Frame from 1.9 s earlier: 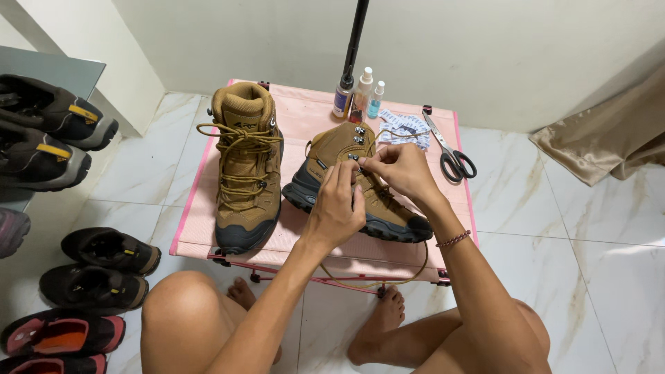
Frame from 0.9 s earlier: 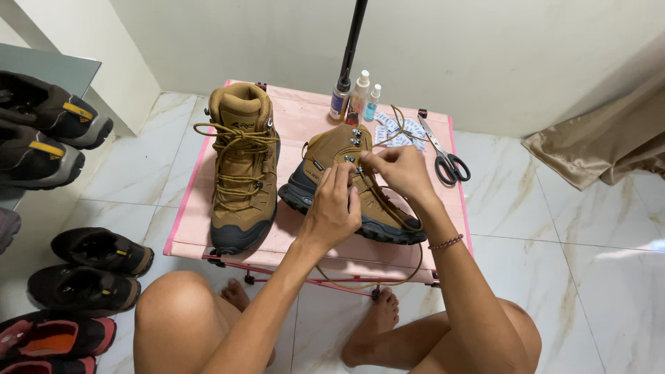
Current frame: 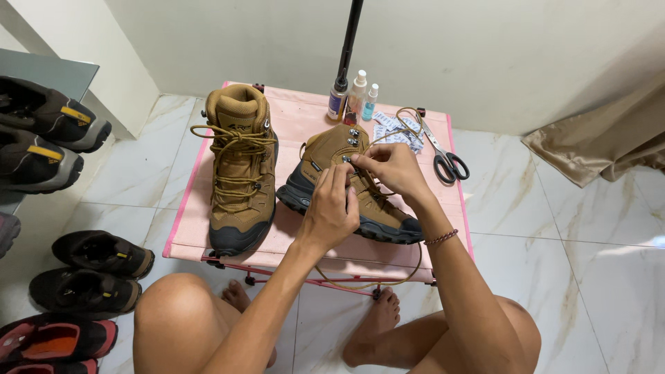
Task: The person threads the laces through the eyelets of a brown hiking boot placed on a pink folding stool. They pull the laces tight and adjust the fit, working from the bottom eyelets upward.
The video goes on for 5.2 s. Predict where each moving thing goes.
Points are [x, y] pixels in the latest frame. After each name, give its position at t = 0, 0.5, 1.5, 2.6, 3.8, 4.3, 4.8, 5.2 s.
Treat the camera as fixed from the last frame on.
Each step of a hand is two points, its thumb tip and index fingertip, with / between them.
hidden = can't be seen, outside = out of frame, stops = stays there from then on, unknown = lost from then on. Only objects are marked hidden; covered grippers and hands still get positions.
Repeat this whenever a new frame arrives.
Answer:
brown shoelace: [359, 161] [379, 149] [372, 186] [374, 163] [370, 163] [378, 177] [375, 172] [373, 176]
left hand: [350, 189]/[356, 172] [350, 189]/[356, 172] [351, 189]/[358, 176] [350, 191]/[359, 178] [320, 178]/[334, 157] [351, 182]/[350, 171] [358, 192]/[338, 179] [360, 189]/[335, 180]
right hand: [354, 159]/[360, 163] [401, 124]/[398, 132] [376, 184]/[372, 182] [373, 135]/[371, 146] [360, 180]/[377, 156] [397, 166]/[391, 166] [388, 150]/[386, 149] [378, 165]/[379, 159]

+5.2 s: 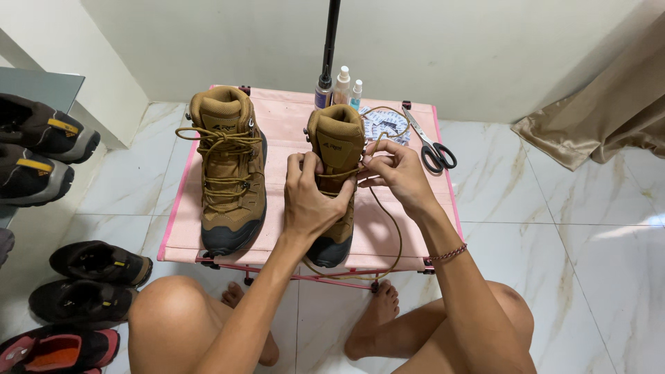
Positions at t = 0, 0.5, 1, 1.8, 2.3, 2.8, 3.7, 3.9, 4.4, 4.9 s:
brown shoelace: [359, 170] [358, 163] [363, 164] [365, 195] [345, 194] [345, 196] [336, 172] [346, 186] [339, 176] [340, 175]
left hand: [346, 184]/[320, 176] [332, 180]/[312, 177] [350, 175]/[327, 176] [351, 180]/[351, 188] [351, 175]/[359, 181] [335, 197]/[342, 202] [293, 167]/[303, 150] [347, 183]/[355, 166] [315, 169]/[328, 170] [318, 171]/[327, 173]
right hand: [363, 159]/[363, 154] [373, 149]/[376, 145] [375, 151]/[377, 145] [385, 148]/[376, 152] [326, 215]/[325, 216] [306, 241]/[317, 238] [359, 188]/[362, 195] [346, 192]/[353, 201] [368, 185]/[369, 186] [370, 181]/[372, 182]

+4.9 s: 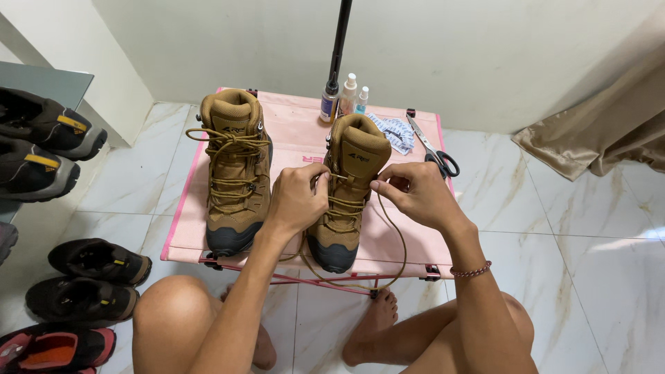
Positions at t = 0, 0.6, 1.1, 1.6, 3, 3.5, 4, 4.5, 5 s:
brown shoelace: [345, 180] [348, 182] [349, 180] [358, 180] [349, 179] [380, 180] [378, 186] [384, 184] [372, 193]
left hand: [323, 175]/[332, 178] [337, 176]/[343, 181] [338, 175]/[342, 180] [338, 179]/[335, 185] [328, 170]/[329, 172] [337, 179]/[343, 176] [343, 177]/[348, 172] [339, 189]/[343, 180] [381, 175]/[363, 135]
right hand: [374, 187]/[377, 188] [364, 188]/[368, 182] [364, 185]/[363, 182] [383, 183]/[387, 181] [364, 186]/[368, 185] [438, 189]/[440, 185] [393, 196]/[387, 191] [443, 188]/[437, 177] [370, 200]/[375, 183]

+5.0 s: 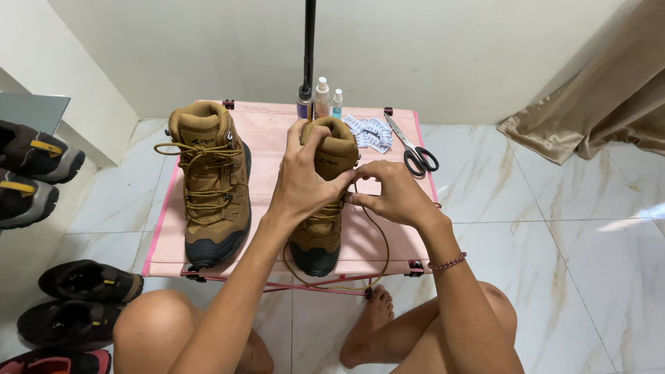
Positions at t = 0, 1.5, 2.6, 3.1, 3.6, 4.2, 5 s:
brown shoelace: [350, 192] [347, 167] [355, 175] [358, 200] [362, 201] [336, 192] [365, 198]
left hand: [355, 174]/[333, 136] [313, 168]/[297, 131] [322, 175]/[307, 130] [317, 172]/[300, 133] [319, 172]/[303, 133] [319, 165]/[305, 127] [316, 170]/[302, 131]
right hand: [349, 200]/[352, 182] [360, 155]/[360, 144] [364, 187]/[362, 183] [328, 288]/[331, 287] [307, 281]/[300, 278] [297, 244]/[298, 261] [389, 188]/[385, 183]

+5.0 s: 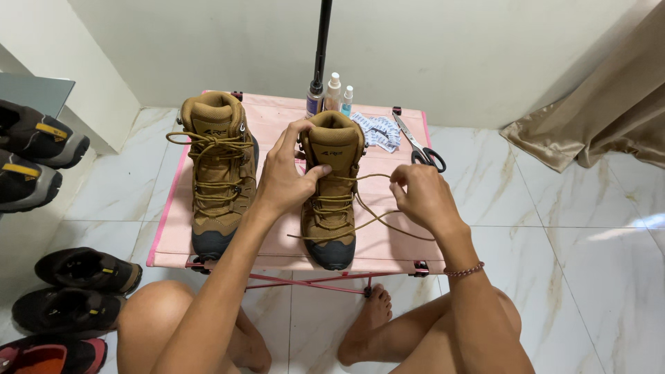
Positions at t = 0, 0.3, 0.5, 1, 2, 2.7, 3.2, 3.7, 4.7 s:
brown shoelace: [372, 197] [363, 188] [364, 174] [393, 151] [416, 182] [346, 180] [345, 179] [339, 177] [334, 175]
left hand: [326, 166]/[315, 127] [327, 167]/[315, 127] [328, 167]/[317, 128] [336, 169]/[324, 125] [373, 180]/[381, 194] [338, 179]/[337, 174] [323, 173]/[326, 170] [329, 172]/[325, 175] [290, 159]/[291, 162]
right hand: [396, 188]/[393, 183] [358, 175]/[354, 164] [372, 167]/[370, 165] [471, 119]/[452, 114] [557, 134]/[507, 150] [351, 181]/[348, 178] [369, 174]/[366, 174] [345, 176]/[347, 179] [368, 183]/[365, 178]

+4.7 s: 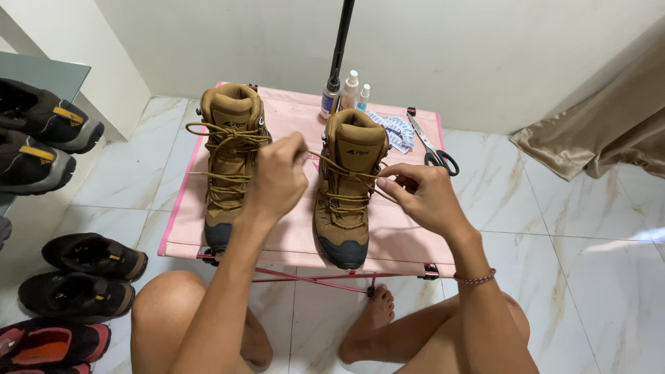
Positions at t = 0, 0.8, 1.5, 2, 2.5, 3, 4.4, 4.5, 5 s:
brown hiking boot: [348, 189] [348, 189] [348, 189] [348, 190] [355, 189] [353, 191] [353, 201] stops
left hand: [305, 155]/[306, 159] [289, 163]/[302, 158] [331, 167]/[330, 165] [324, 164]/[323, 163] [330, 163]/[331, 163] [328, 158]/[329, 157] [348, 164]/[345, 158] [349, 162]/[347, 159] [351, 165]/[353, 164]
right hand: [382, 184]/[380, 178] [382, 177]/[380, 169] [362, 180]/[361, 176] [367, 157]/[392, 116] [379, 154]/[396, 134] [375, 159]/[390, 139] [382, 155]/[384, 134] [378, 151]/[383, 131] [376, 157]/[380, 145]

